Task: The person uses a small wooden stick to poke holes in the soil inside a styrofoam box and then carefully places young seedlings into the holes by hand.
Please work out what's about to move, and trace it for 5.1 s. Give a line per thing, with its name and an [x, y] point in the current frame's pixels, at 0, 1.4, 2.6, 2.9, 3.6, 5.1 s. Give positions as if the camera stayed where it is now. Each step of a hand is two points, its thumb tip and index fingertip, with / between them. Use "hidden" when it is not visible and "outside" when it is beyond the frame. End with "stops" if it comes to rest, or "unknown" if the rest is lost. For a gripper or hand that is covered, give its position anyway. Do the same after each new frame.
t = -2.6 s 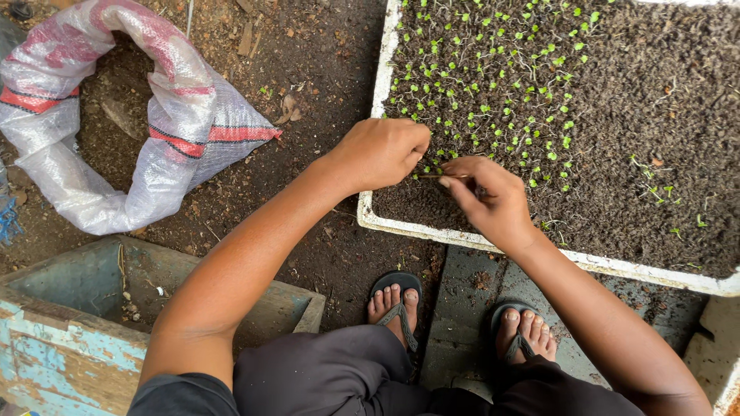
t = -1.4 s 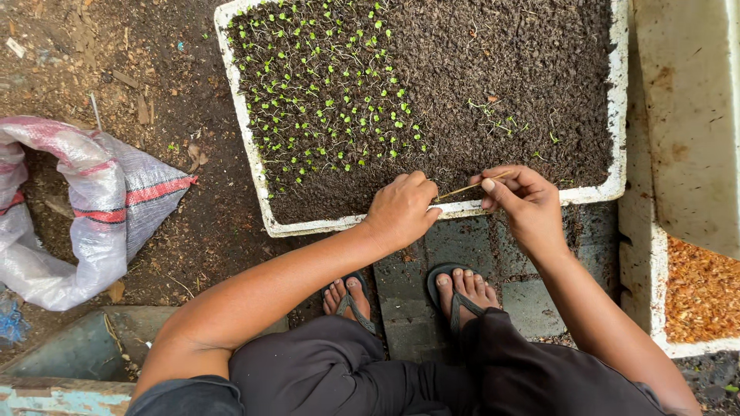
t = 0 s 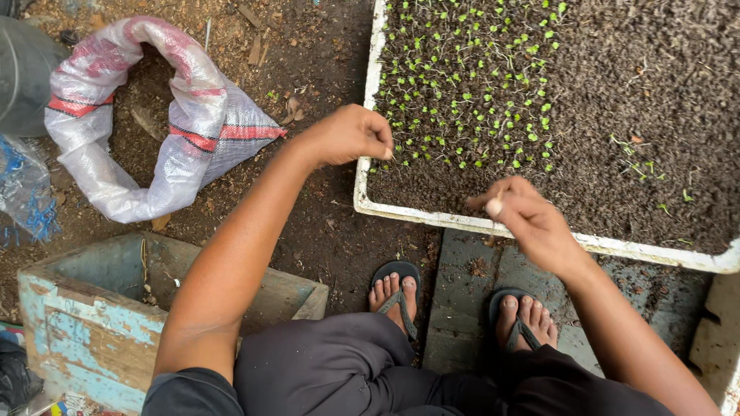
thin wooden stick: [498, 198] [448, 158] [623, 210] [629, 212] [481, 161] [472, 160]
small green seedling: hidden hidden [549, 201] [544, 194] [440, 165] [442, 170]
left hand: [391, 154]/[394, 149] [415, 157]/[416, 159] [534, 195]/[537, 194] [528, 183]/[529, 193] [425, 161]/[427, 165] [448, 131]/[442, 141]
right hand: [490, 208]/[476, 219] [453, 157]/[449, 150] [642, 209]/[640, 202] [651, 210]/[647, 203] [487, 158]/[484, 151] [467, 160]/[464, 155]

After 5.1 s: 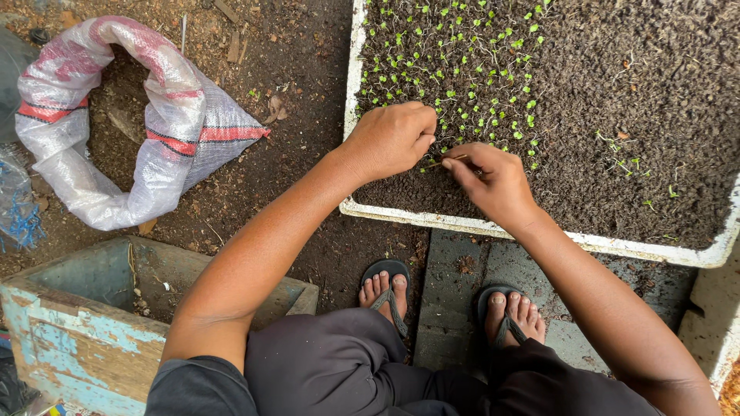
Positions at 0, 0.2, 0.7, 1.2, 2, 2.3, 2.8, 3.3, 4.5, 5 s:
thin wooden stick: [453, 159] [511, 150] [590, 208] [589, 206] [547, 192] [530, 187] [483, 164] [480, 164] [565, 202] [636, 200]
left hand: [429, 130]/[423, 140] [462, 153]/[444, 155] [516, 207]/[522, 199] [529, 201]/[534, 195] [487, 200]/[490, 197] [410, 152]/[414, 151] [443, 165]/[444, 169] [445, 163]/[441, 165] [398, 336]/[386, 320] [427, 313]/[416, 299]
right hand: [448, 159]/[445, 154] [522, 149]/[520, 143] [606, 208]/[603, 200] [607, 206]/[604, 198] [504, 249]/[505, 236] [521, 193]/[508, 220] [486, 163]/[483, 153] [482, 162]/[478, 154] [579, 204]/[580, 196] [656, 208]/[656, 197]

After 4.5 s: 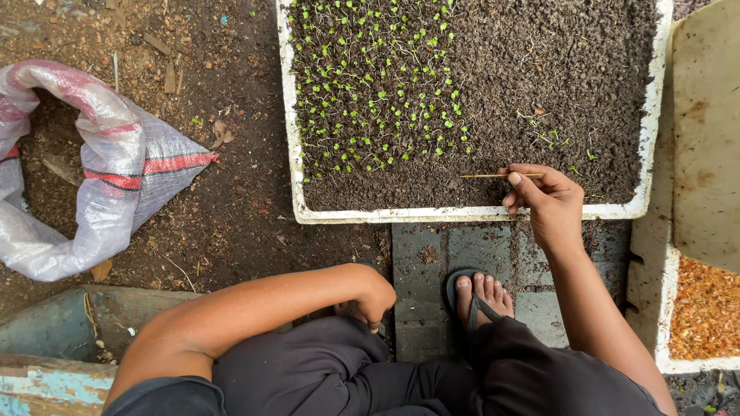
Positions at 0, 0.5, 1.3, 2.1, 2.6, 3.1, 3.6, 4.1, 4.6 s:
thin wooden stick: [501, 176] [559, 163] [492, 237] hidden hidden hidden hidden hidden hidden
left hand: [372, 334]/[359, 321] [398, 307]/[386, 295] [385, 323]/[373, 310] [385, 318]/[370, 301] stops
right hand: [513, 175]/[512, 168] [576, 167]/[576, 158] [504, 230]/[497, 220] [549, 146]/[554, 139] [516, 175]/[511, 171] [544, 142]/[546, 133] [539, 142]/[541, 131] [543, 141]/[545, 132] [530, 187]/[528, 184]

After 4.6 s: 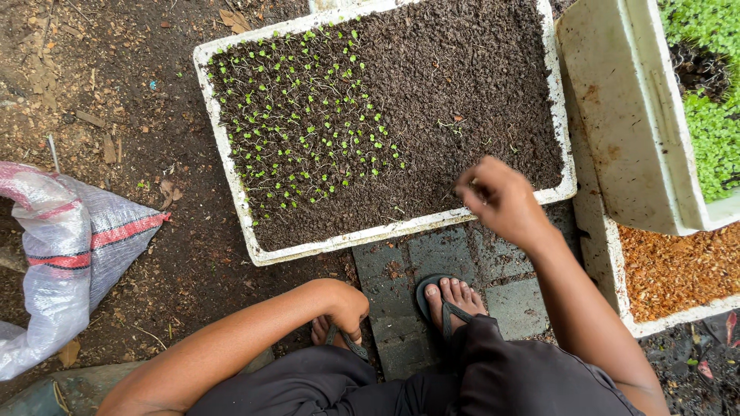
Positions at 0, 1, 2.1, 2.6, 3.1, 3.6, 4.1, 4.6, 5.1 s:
left hand: [360, 341]/[345, 327] [361, 339]/[344, 327] [364, 337]/[350, 324] [364, 338]/[348, 324] [366, 335]/[351, 322] [381, 329]/[363, 316] [411, 317]/[396, 307] [419, 310]/[406, 299] [414, 315]/[401, 305]
right hand: [463, 192]/[460, 190] [454, 135]/[452, 121] [536, 162]/[540, 156] [516, 156]/[519, 151] [441, 204]/[436, 200] [545, 195]/[547, 184] [540, 185]/[540, 179] [542, 191]/[541, 187] [527, 174]/[530, 161]

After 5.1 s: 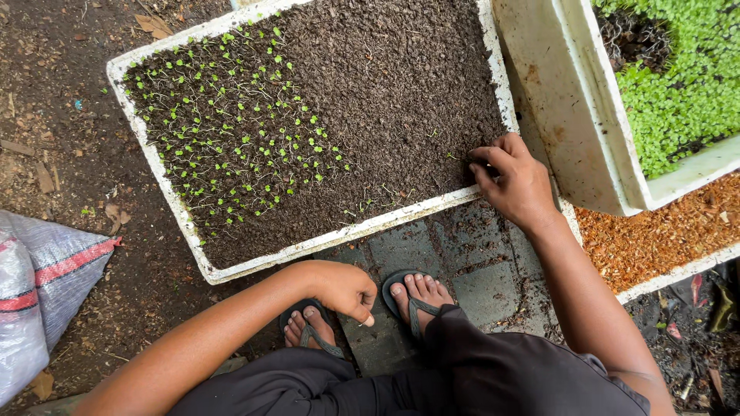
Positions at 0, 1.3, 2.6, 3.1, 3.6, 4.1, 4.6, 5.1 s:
thin wooden stick: hidden hidden hidden hidden [382, 181] [349, 160] [348, 169] [337, 181]
small green seedling: hidden hidden hidden [365, 208] [213, 196] [178, 219] hidden hidden
left hand: [372, 323]/[361, 313] [366, 325]/[352, 317] [382, 216]/[388, 193] [361, 206]/[364, 199] [212, 198]/[209, 201] [176, 224]/[173, 224] [146, 195]/[161, 194] [283, 196]/[291, 210]
right hand: [474, 169]/[475, 155] [444, 140]/[443, 137] [432, 174]/[431, 169] [368, 208]/[362, 202] [386, 175]/[370, 160] [367, 151]/[360, 143] [350, 151]/[354, 126] [347, 174]/[345, 165]

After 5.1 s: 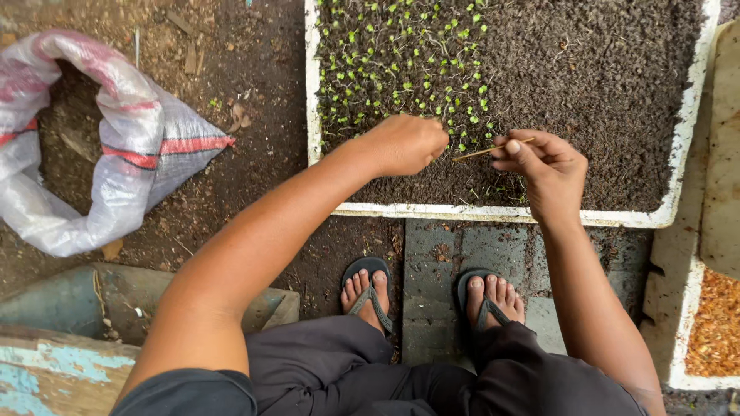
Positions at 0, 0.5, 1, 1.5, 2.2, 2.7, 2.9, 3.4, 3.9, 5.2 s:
thin wooden stick: [494, 148] [485, 145] [480, 144] [464, 152] [531, 188] [522, 189] [571, 188] [538, 204] hidden [500, 155]
small green seedling: hidden hidden hidden hidden hidden hidden [491, 191] [499, 197] [465, 147] hidden
left hand: [426, 145]/[427, 162] [443, 145]/[439, 159] [440, 144]/[437, 157] [438, 131]/[441, 144] [470, 180]/[474, 188] [476, 186]/[477, 191] [484, 181]/[486, 187] [496, 188]/[501, 191] [458, 137]/[462, 147] [462, 142]/[458, 156]
right hand: [509, 144]/[510, 134] [501, 138]/[501, 129] [495, 136]/[497, 129] [476, 144]/[474, 139] [554, 185]/[553, 178] [544, 183]/[543, 178] [590, 178]/[584, 169] [503, 200]/[509, 189] [518, 199]/[510, 188] [516, 151]/[511, 142]

